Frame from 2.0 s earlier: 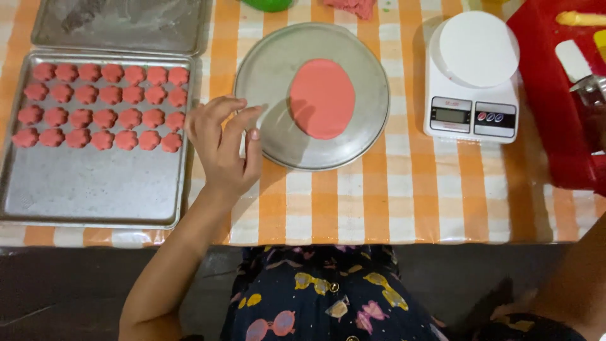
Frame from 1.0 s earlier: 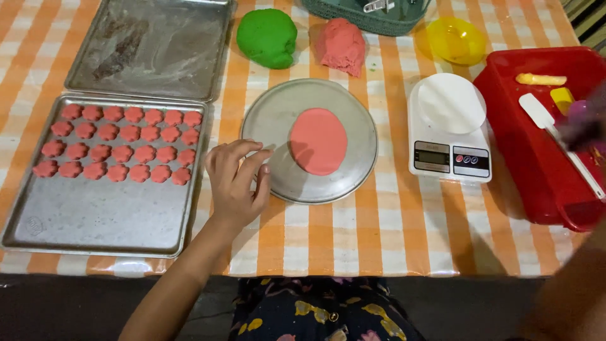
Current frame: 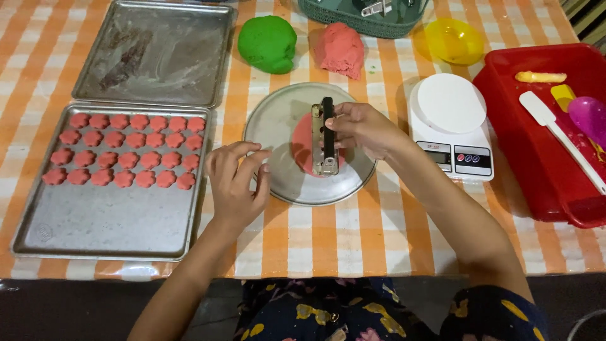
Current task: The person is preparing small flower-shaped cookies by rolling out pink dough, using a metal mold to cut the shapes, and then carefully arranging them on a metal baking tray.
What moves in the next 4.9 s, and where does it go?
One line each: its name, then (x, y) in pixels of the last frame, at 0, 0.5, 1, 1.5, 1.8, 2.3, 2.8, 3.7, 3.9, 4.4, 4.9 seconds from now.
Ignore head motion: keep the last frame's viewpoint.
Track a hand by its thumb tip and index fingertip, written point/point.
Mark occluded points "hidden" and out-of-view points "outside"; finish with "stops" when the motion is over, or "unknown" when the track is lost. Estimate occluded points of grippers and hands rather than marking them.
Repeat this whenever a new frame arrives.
metal flower cutter with black handle: (325, 137) (331, 138) (324, 141) (329, 141) (334, 144) (334, 146) (336, 145) (331, 145) (330, 143) stops
left hand: (262, 162)/(270, 155) (357, 149)/(360, 146) (334, 145)/(338, 152) (348, 143)/(367, 128) (368, 142)/(375, 112) (368, 142)/(377, 112) (371, 141)/(378, 112) (364, 142)/(364, 139) (364, 141)/(357, 143) (355, 146)/(351, 149) (299, 108)/(304, 97)
right hand: (325, 122)/(324, 117) (316, 65)/(306, 71) (298, 77)/(309, 91) (375, 91)/(372, 93) (355, 168)/(351, 134) (340, 160)/(338, 138) (352, 141)/(346, 118) (350, 56)/(350, 37) (363, 60)/(351, 47) (353, 97)/(337, 94) (332, 115)/(315, 118)

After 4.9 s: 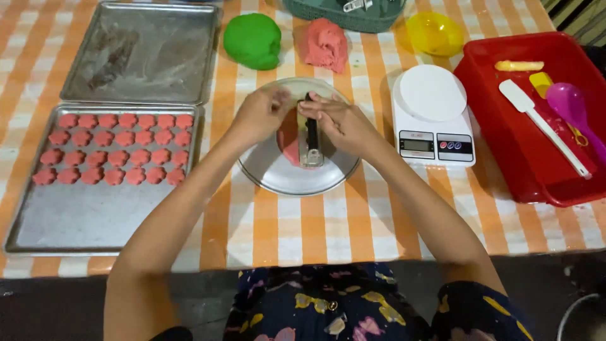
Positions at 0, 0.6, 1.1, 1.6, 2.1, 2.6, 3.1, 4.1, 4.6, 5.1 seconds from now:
flattened pink dough sheet: (289, 138) (293, 144) (292, 148) (287, 160) (334, 93) hidden hidden hidden hidden hidden
left hand: (285, 106)/(290, 96) (286, 125)/(286, 114) (278, 155)/(276, 144) (276, 169)/(284, 152) (295, 97)/(314, 84) (337, 58)/(350, 27) (358, 75)/(368, 68) (332, 106)/(354, 96) (331, 105)/(353, 97) (322, 98)/(344, 81)
right hand: (315, 111)/(300, 114) (317, 117)/(300, 117) (318, 116)/(300, 117) (318, 117)/(300, 117) (318, 123)/(303, 118) (321, 120)/(306, 120) (309, 127)/(313, 127) (337, 158)/(338, 149) (332, 161)/(332, 157) (355, 77)/(349, 79)

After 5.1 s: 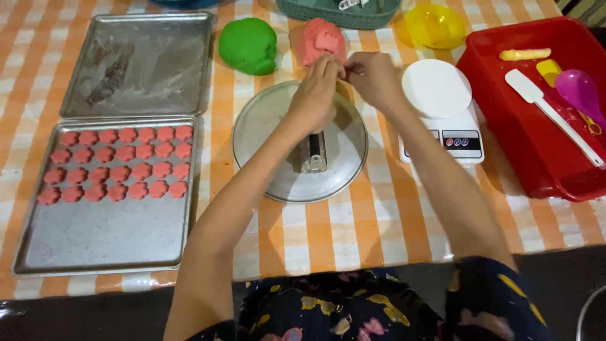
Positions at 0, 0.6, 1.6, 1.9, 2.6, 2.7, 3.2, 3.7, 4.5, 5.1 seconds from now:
metal flower cutter with black handle: (313, 139) (312, 138) (311, 136) (317, 92) (391, 163) (393, 162) (410, 176) (457, 195) stops
pink flower-shaped cookie: hidden hidden hidden hidden (307, 124) (307, 124) (307, 124) (307, 124) (307, 124) (244, 121)
left hand: (320, 99)/(341, 79) (330, 83)/(347, 77) (311, 192)/(283, 138) (310, 190)/(285, 135) (311, 200)/(282, 147) (311, 199)/(282, 147) (308, 189)/(283, 141) (286, 126)/(298, 122) (300, 122)/(313, 114) (248, 121)/(252, 118)
right hand: (352, 74)/(347, 77) (356, 91)/(346, 98) (307, 128)/(306, 92) (321, 83)/(324, 37) (389, 169)/(390, 129) (394, 163)/(392, 127) (423, 169)/(412, 143) (494, 176)/(484, 167) (513, 180)/(501, 174) (514, 180)/(504, 173)

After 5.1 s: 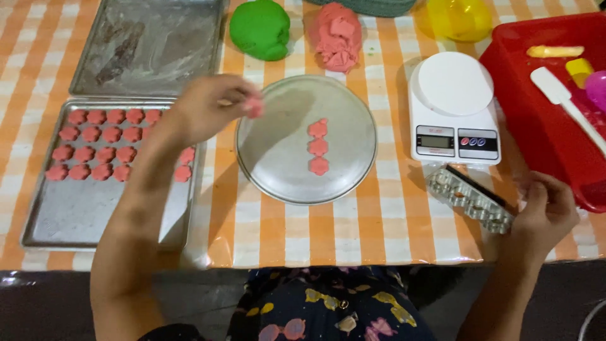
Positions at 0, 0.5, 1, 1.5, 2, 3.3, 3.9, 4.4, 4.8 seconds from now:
pink flower-shaped cookie: (253, 107) (40, 211) (39, 191) (47, 192) (48, 190) (56, 189) stops
left hand: (258, 108)/(262, 105) (39, 202)/(38, 204) (31, 194)/(33, 190) (41, 191)/(47, 189) (35, 197)/(56, 187) (314, 131)/(343, 116) (316, 107)/(322, 102) (312, 132)/(324, 125) (324, 124)/(324, 118)

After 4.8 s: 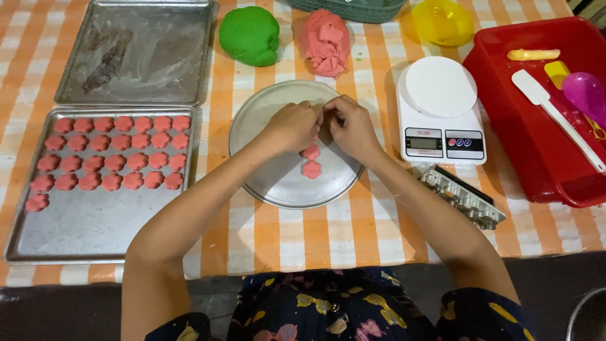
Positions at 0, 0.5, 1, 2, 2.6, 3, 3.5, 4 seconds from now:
pink flower-shaped cookie: (312, 134) (296, 119) (47, 179) (59, 201) stops
left hand: (314, 131)/(314, 124) (296, 121)/(301, 121) (50, 173)/(45, 172) (59, 196)/(61, 197) (225, 150)/(233, 136) (305, 157)/(307, 153) (302, 157)/(312, 150) (309, 166)/(317, 158)
right hand: (333, 120)/(324, 109) (330, 118)/(323, 113) (330, 118)/(320, 116) (329, 117)/(319, 117) (326, 121)/(318, 119) (326, 133)/(313, 132) (324, 126)/(320, 122) (323, 125)/(321, 121)

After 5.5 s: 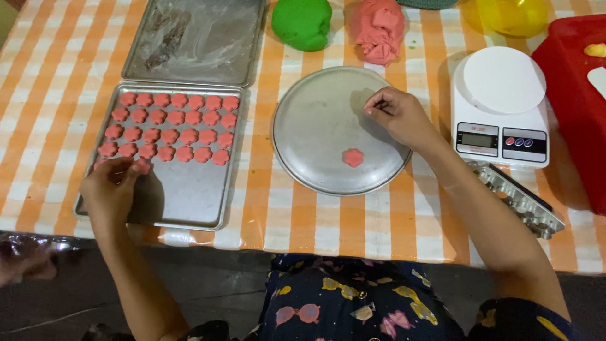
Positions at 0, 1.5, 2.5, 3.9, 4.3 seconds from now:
pink flower-shaped cookie: (353, 157) (351, 160) (326, 157) (161, 166) (168, 167)
left hand: (139, 165)/(132, 162) (346, 164)/(355, 158) (321, 165)/(327, 162) (168, 169)/(161, 164) (190, 154)/(174, 138)
right hand: (367, 110)/(367, 111) (361, 124)/(360, 120) (361, 123)/(361, 119) (362, 120)/(362, 118) (377, 92)/(375, 95)

